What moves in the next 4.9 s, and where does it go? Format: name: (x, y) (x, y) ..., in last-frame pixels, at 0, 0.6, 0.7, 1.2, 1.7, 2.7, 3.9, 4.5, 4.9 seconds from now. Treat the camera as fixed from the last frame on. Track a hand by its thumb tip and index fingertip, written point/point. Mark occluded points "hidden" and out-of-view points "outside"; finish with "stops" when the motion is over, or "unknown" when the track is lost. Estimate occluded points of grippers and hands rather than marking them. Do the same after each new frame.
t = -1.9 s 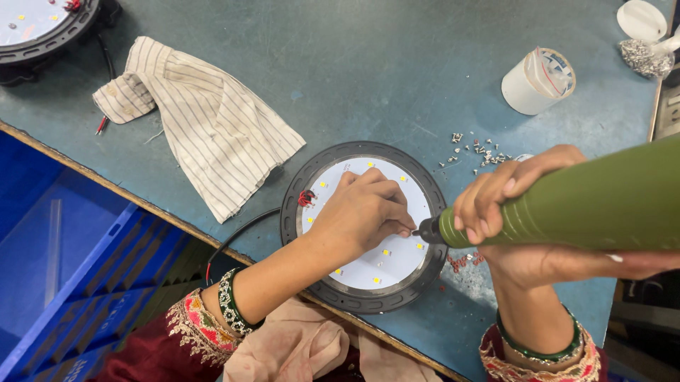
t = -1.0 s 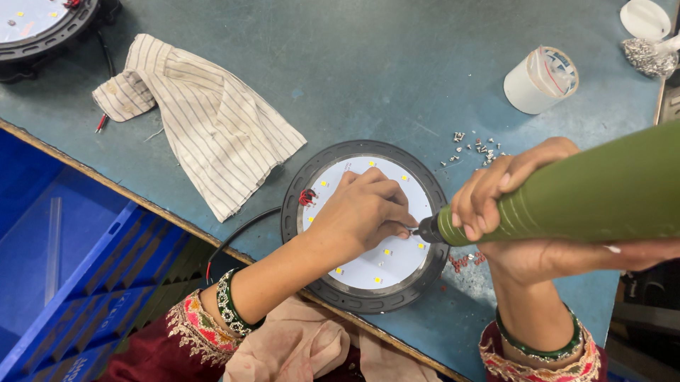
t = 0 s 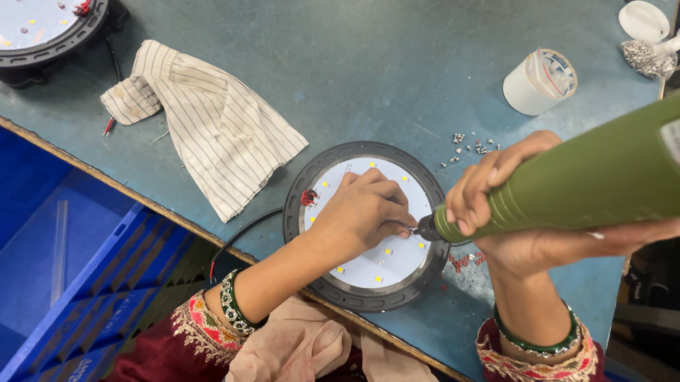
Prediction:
green electric screwdriver: (568, 185) (569, 189) (569, 190) (579, 184) (643, 195) (601, 220) (538, 122) (520, 128) (516, 115)
left hand: (405, 239)/(412, 228) (405, 238)/(413, 228) (406, 239)/(413, 228) (408, 243)/(413, 229) (409, 230)/(405, 222) (363, 187)/(361, 180) (364, 194)/(370, 188) (365, 192)/(368, 186) (365, 188)/(369, 183)
right hand: (671, 249)/(504, 192) (678, 258)/(508, 195) outside/(509, 196) outside/(509, 196) outside/(641, 178) (610, 233)/(623, 224) (664, 172)/(458, 141) (639, 179)/(450, 143) (635, 159)/(440, 138)

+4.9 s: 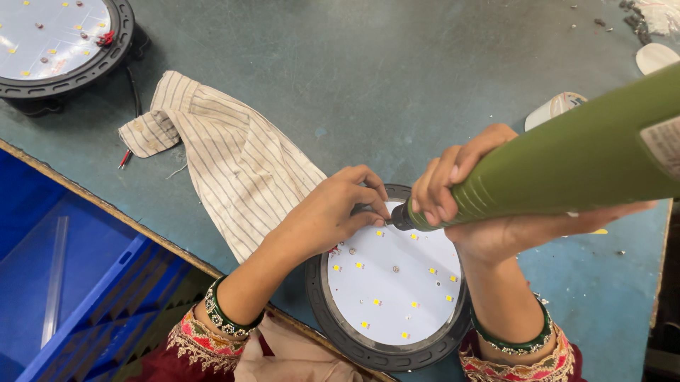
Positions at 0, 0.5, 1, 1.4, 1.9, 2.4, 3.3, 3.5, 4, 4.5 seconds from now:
green electric screwdriver: (547, 168) (546, 164) (549, 157) (571, 163) (561, 156) (555, 180) (523, 111) (536, 147) (554, 159) outside
right hand: (675, 220)/(466, 186) (663, 212)/(458, 186) (652, 205)/(459, 182) (658, 219)/(461, 189) (631, 223)/(453, 184) (616, 244)/(455, 190) (589, 174)/(433, 158) (598, 218)/(441, 175) (608, 218)/(469, 167) outside/(565, 184)

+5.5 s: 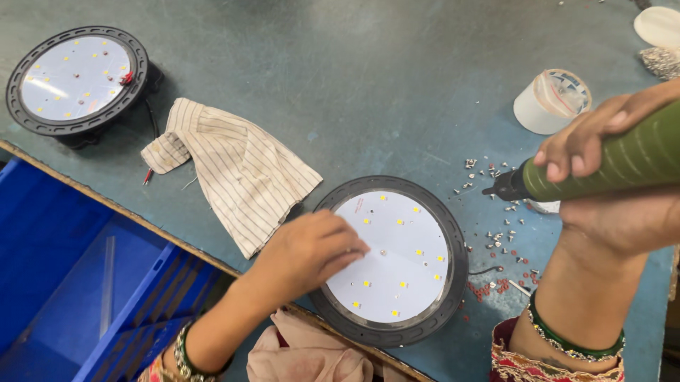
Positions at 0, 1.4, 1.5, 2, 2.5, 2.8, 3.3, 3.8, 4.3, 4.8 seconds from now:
green electric screwdriver: (606, 164) (633, 245) (624, 277) (592, 282) (582, 302) (575, 293) (562, 286) (585, 295) (579, 289) (574, 282)
left hand: (359, 257)/(357, 248) (402, 313)/(403, 302) (403, 311)/(405, 301) (400, 304)/(404, 299) (399, 304)/(404, 296) (400, 304)/(406, 295) (397, 306)/(406, 292) (401, 310)/(408, 300) (400, 299)/(402, 292) (400, 296)/(401, 289)
right hand: outside/(610, 152) outside/(561, 247) outside/(546, 278) outside/(516, 285) outside/(511, 290) outside/(509, 286) outside/(486, 282) outside/(527, 283) outside/(501, 277) outside/(505, 274)

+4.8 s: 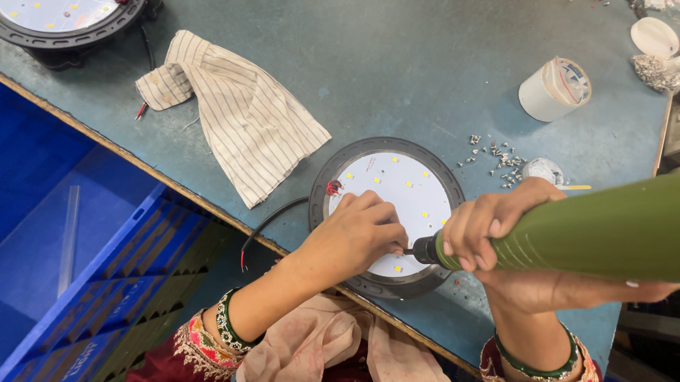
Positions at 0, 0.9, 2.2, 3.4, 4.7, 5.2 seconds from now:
green electric screwdriver: (568, 236) (563, 227) (647, 222) (639, 224) (560, 266) (541, 256)
right hand: outside/(508, 228) outside/(499, 225) outside/(578, 226) outside/(569, 222) (645, 318)/(538, 255) (616, 308)/(525, 250)

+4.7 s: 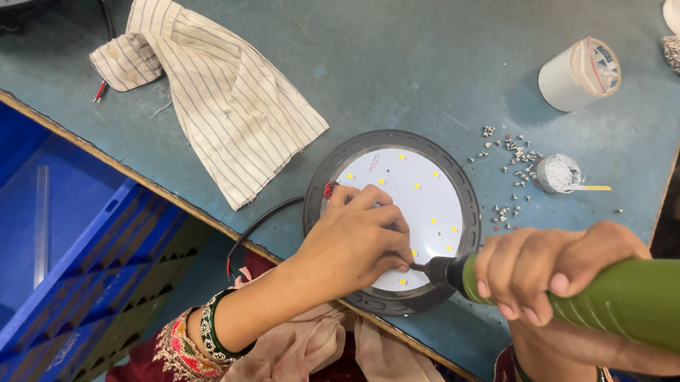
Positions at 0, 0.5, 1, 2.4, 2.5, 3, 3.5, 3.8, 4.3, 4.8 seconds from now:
green electric screwdriver: (595, 294) (578, 287) (576, 282) (579, 285) (579, 283) (579, 281) (582, 286) (588, 277) (611, 261) (620, 256)
left hand: (402, 271)/(403, 267) (401, 269)/(404, 264) (401, 268)/(406, 260) (401, 270)/(406, 261) (401, 269)/(406, 261) (400, 268)/(406, 261) (402, 271)/(406, 262) (404, 269)/(403, 260) (399, 197)/(398, 188) (415, 181)/(415, 178)
right hand: outside/(569, 280) (673, 362)/(558, 276) outside/(554, 268) outside/(553, 271) outside/(553, 273) outside/(553, 269) (655, 357)/(584, 270) (626, 292)/(619, 284) (611, 289)/(666, 293) (656, 277)/(666, 289)

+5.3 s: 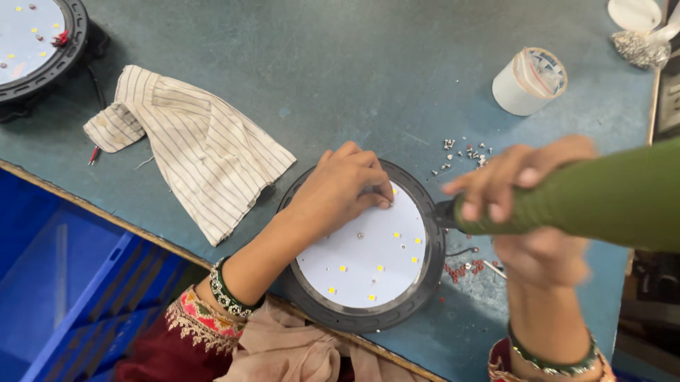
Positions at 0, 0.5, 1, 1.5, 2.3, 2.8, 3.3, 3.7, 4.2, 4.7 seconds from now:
green electric screwdriver: (584, 202) (536, 162) (518, 161) (510, 151) (506, 145) (560, 162) (554, 179) (536, 183) (534, 184) (548, 188)
left hand: (387, 207)/(387, 201) (384, 208)/(386, 200) (382, 206)/(385, 199) (382, 206)/(385, 199) (382, 206)/(385, 197) (382, 190)/(374, 181) (354, 195)/(352, 182) (300, 242)/(304, 228) (316, 272)/(316, 262) (308, 268)/(312, 261)
right hand: (527, 234)/(525, 185) (551, 171)/(489, 166) (532, 168)/(476, 164) (512, 158)/(463, 161) (481, 156)/(451, 158) (603, 159)/(541, 150) (615, 164)/(566, 157) (605, 167)/(562, 160) (599, 164)/(559, 157) (604, 165)/(562, 155)

